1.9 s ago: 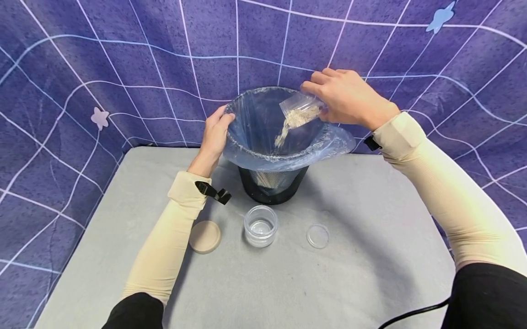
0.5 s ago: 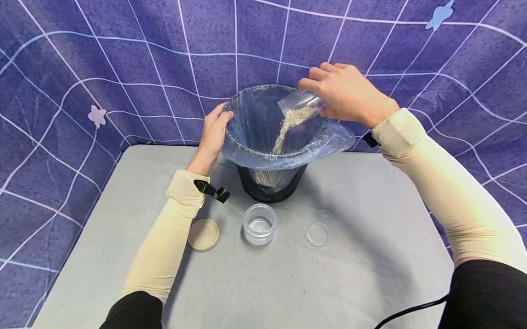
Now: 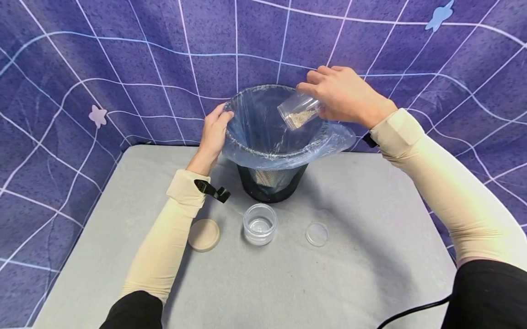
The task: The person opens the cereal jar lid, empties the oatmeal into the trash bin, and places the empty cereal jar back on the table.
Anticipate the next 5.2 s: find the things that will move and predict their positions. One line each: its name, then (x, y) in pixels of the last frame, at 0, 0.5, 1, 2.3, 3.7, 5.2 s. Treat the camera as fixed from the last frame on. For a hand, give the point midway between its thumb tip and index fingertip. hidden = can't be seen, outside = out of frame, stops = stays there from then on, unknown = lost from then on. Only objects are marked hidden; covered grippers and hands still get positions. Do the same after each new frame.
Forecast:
clear plastic cereal jar: (302, 107) (302, 108) (301, 107) (298, 113) (292, 116) (369, 113)
right hand: (307, 98) (306, 98) (305, 99) (296, 95) (293, 102) (358, 122)

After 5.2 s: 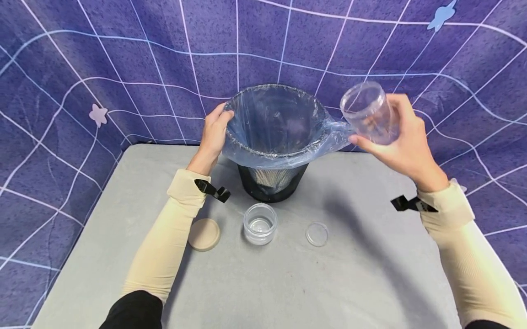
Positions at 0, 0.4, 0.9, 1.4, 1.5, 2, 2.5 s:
clear plastic cereal jar: (371, 113) (382, 166) (357, 203) (358, 215) (358, 217) (355, 222) hidden
right hand: (360, 122) (366, 171) (344, 201) (344, 213) (344, 215) (342, 220) unknown

